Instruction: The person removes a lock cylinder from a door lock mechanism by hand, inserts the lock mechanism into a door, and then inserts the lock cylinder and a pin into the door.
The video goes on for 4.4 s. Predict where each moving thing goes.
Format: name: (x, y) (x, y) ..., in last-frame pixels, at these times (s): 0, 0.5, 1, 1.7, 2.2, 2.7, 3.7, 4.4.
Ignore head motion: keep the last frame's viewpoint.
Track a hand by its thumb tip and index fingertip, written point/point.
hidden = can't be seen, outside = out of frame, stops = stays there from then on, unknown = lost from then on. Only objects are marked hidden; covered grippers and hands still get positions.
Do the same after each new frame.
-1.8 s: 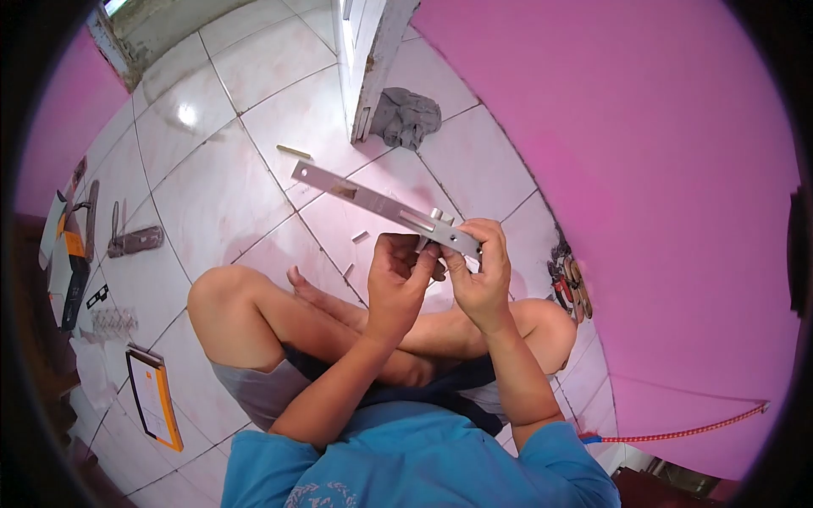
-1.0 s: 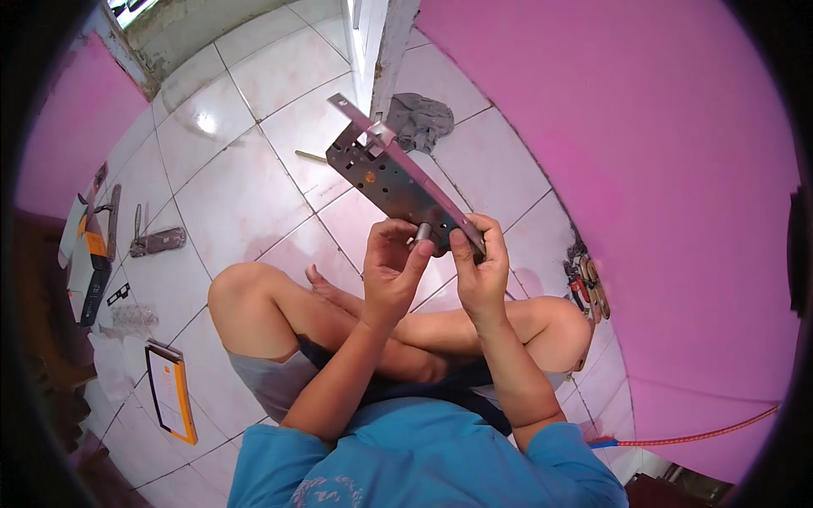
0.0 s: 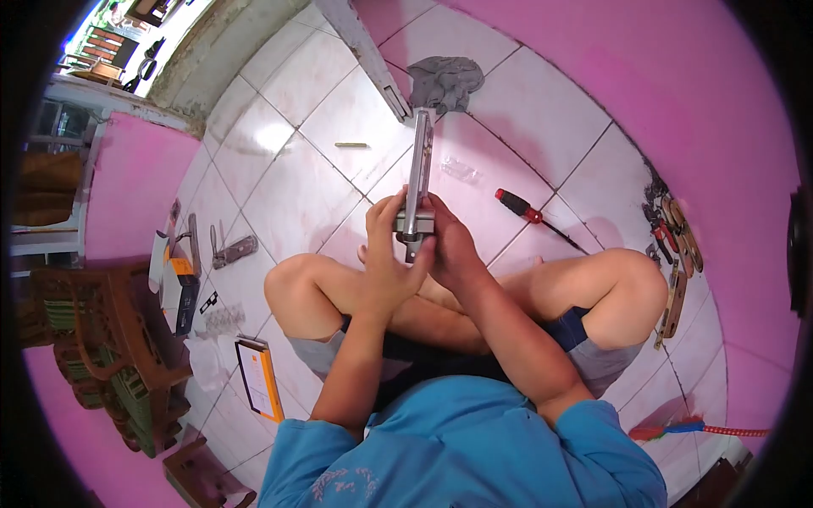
metal mortise lock body: (418, 178) (410, 187) (342, 120) hidden hidden hidden hidden hidden
lock cylinder: (414, 224) (420, 217) (302, 143) hidden hidden hidden hidden hidden
left hand: (434, 236)/(401, 192) (410, 237)/(398, 202) (261, 190)/(296, 136) unknown
right hand: (431, 197)/(409, 191) (430, 204)/(410, 206) (350, 160)/(330, 139) unknown

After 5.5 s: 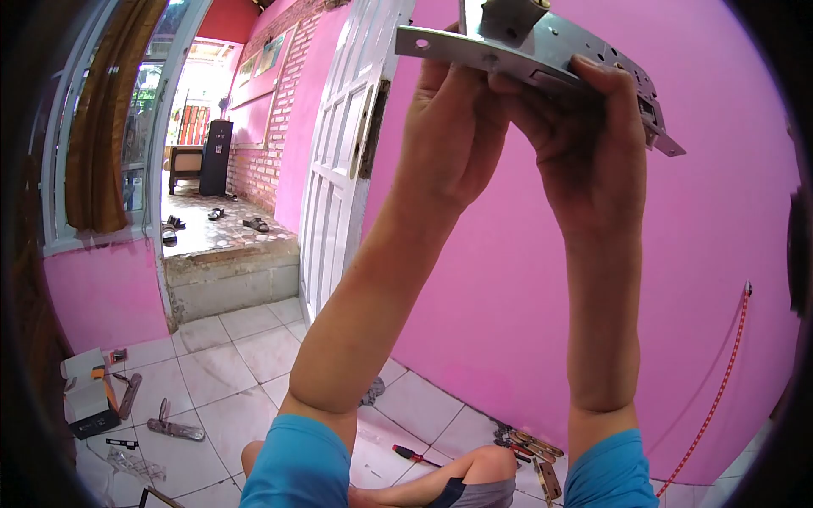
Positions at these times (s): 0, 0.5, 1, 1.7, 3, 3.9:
metal mortise lock body: (549, 61) (540, 128) (411, 321) (389, 374) (384, 369) (393, 192)
lock cylinder: (512, 17) hidden hidden (362, 379) (361, 386) (314, 390)
left hand: (473, 44)/(490, 22) (439, 102)/(459, 83) (367, 318)/(376, 310) (351, 377)/(364, 374) (353, 392)/(354, 375) (309, 386)/(312, 380)
right hand: (597, 66)/(546, 50) (550, 117)/(511, 113) (414, 317)/(399, 317) (387, 375)/(383, 376) (376, 381)/(377, 376) (388, 195)/(395, 194)

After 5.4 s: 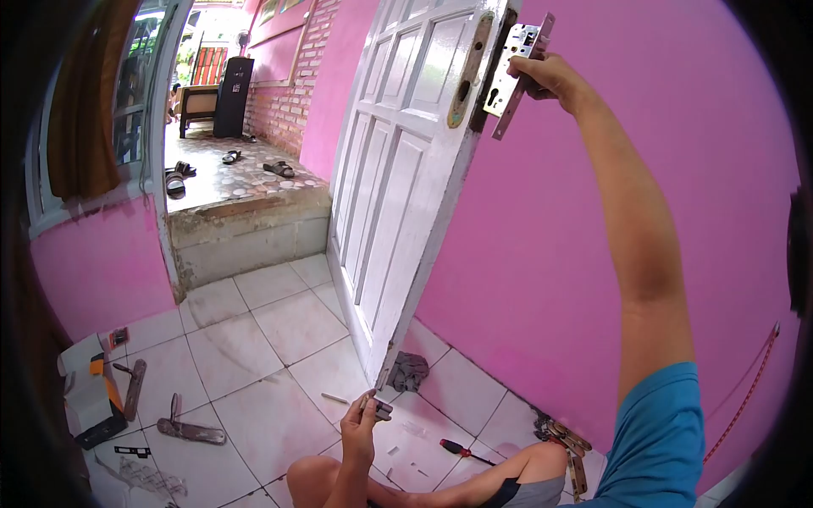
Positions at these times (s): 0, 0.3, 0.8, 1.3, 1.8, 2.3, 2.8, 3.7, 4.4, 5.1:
metal mortise lock body: (513, 72) (510, 71) (503, 70) (501, 71) (499, 71) (497, 70) (495, 71) (483, 94) stops
lock cylinder: (379, 408) (378, 409) (376, 409) (377, 410) (378, 410) (380, 410) (378, 410) (357, 408) outside hidden
left hand: (372, 401)/(375, 391) (369, 401)/(373, 391) (367, 402)/(372, 392) (367, 402)/(373, 392) (368, 402)/(374, 393) (370, 403)/(375, 392) (367, 403)/(373, 392) (344, 402)/(349, 393) outside (433, 434)/(405, 416)
right hand: (510, 65)/(515, 71) (507, 66)/(510, 73) (500, 68)/(508, 71) (496, 67)/(505, 72) (491, 68)/(498, 66) (504, 55)/(505, 56) (494, 79)/(498, 78) (480, 151)/(486, 157) (522, 465)/(522, 459) outside

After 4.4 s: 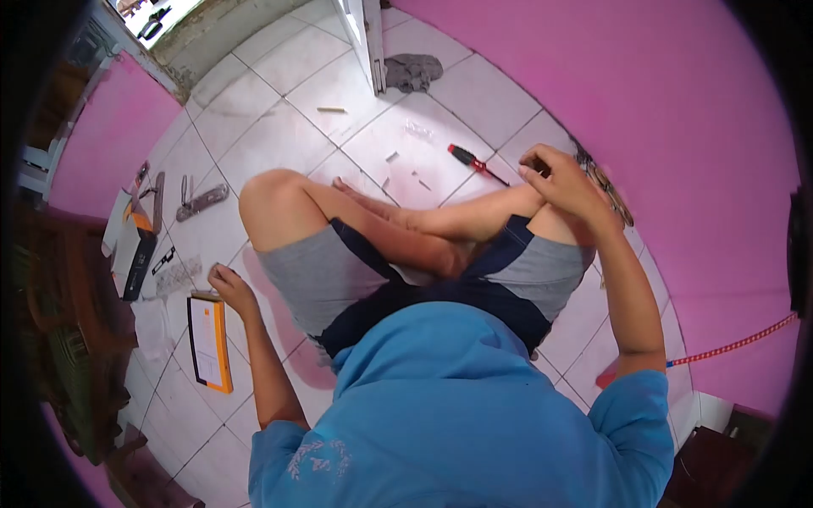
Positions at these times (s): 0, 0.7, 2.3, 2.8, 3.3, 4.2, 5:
long metal screw pin: hidden (433, 253) outside outside hidden hidden hidden
left hand: (221, 265)/(220, 263) (397, 106)/(370, 92) (385, 224)/(384, 225) unknown
right hand: (524, 170)/(525, 163) (475, 253)/(477, 244) outside unknown

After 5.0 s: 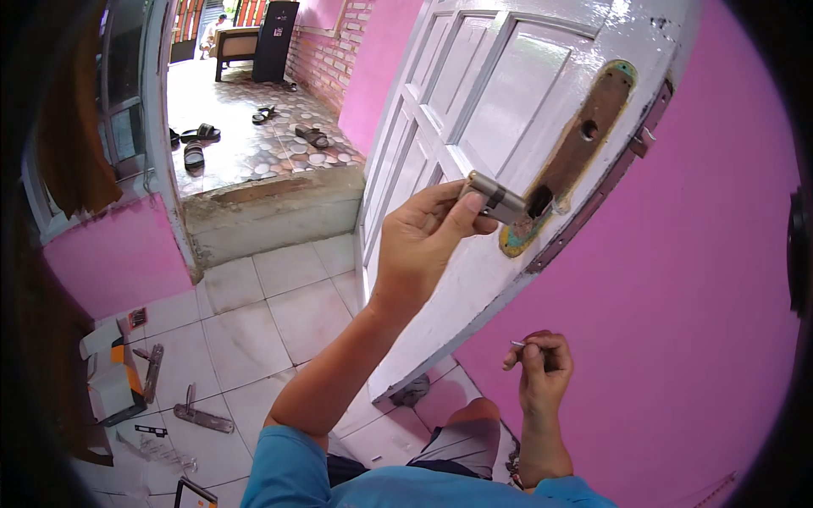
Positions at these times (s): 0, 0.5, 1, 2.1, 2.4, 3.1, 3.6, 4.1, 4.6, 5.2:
lock cylinder: (494, 199) (499, 192) (519, 193) (531, 196) (531, 197) (532, 195) (535, 199) (535, 197) hidden hidden
long metal screw pin: (520, 344) (514, 333) (518, 333) (570, 279) (575, 264) (580, 259) (582, 258) (582, 268) (512, 365) (407, 402)
left hand: (472, 197)/(480, 184) (478, 201)/(484, 188) (501, 204)/(504, 193) (527, 205)/(521, 191) (526, 206)/(520, 189) (527, 204)/(522, 191) (534, 214)/(528, 196) (536, 213)/(527, 196) (470, 348)/(472, 333) (403, 402)/(406, 398)
right hand: (530, 346)/(533, 344) (523, 336)/(528, 335) (529, 336)/(532, 334) (574, 294)/(582, 286) (577, 280)/(585, 272) (580, 275)/(589, 271) (581, 274)/(591, 268) (585, 281)/(590, 276) (513, 375)/(522, 365) (428, 406)/(424, 405)

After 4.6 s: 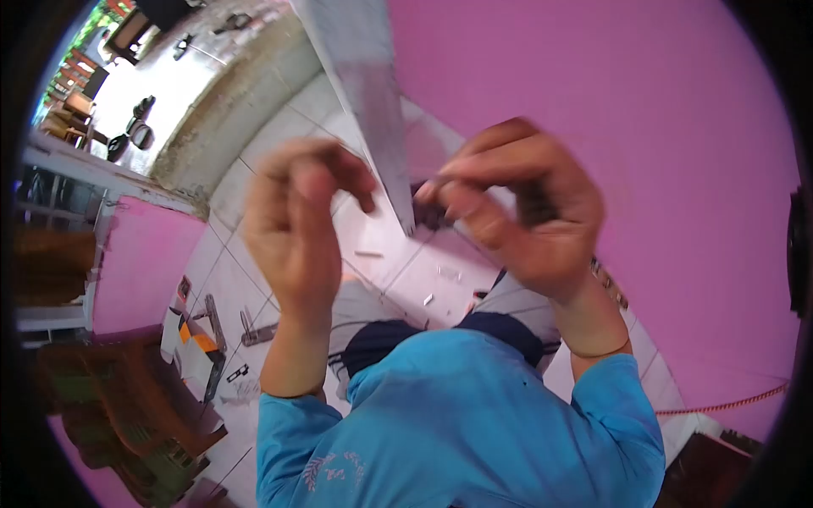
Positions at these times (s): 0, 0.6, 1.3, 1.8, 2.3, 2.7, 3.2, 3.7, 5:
long metal screw pin: (438, 178) (389, 248) (369, 261) (402, 253) (368, 239) (359, 237) (348, 232) (350, 225) hidden
thin metal screw pin: hidden (461, 294) (445, 270) (433, 253) (419, 233) (403, 230) (387, 230) (389, 224) (381, 225)
left hand: (309, 175)/(321, 139) (383, 250)/(387, 243) (368, 264)/(373, 261) (392, 249)/(398, 239) (393, 240)/(387, 221) (379, 241)/(366, 222) (363, 239)/(349, 222) (362, 236)/(350, 217) (369, 237)/(356, 206)
right hand: (451, 200)/(463, 172) (415, 247)/(412, 246) (426, 324)/(422, 322) (439, 251)/(445, 240) (436, 242)/(453, 226) (426, 240)/(443, 225) (408, 245)/(422, 222) (405, 234)/(410, 215) (395, 238)/(407, 236)

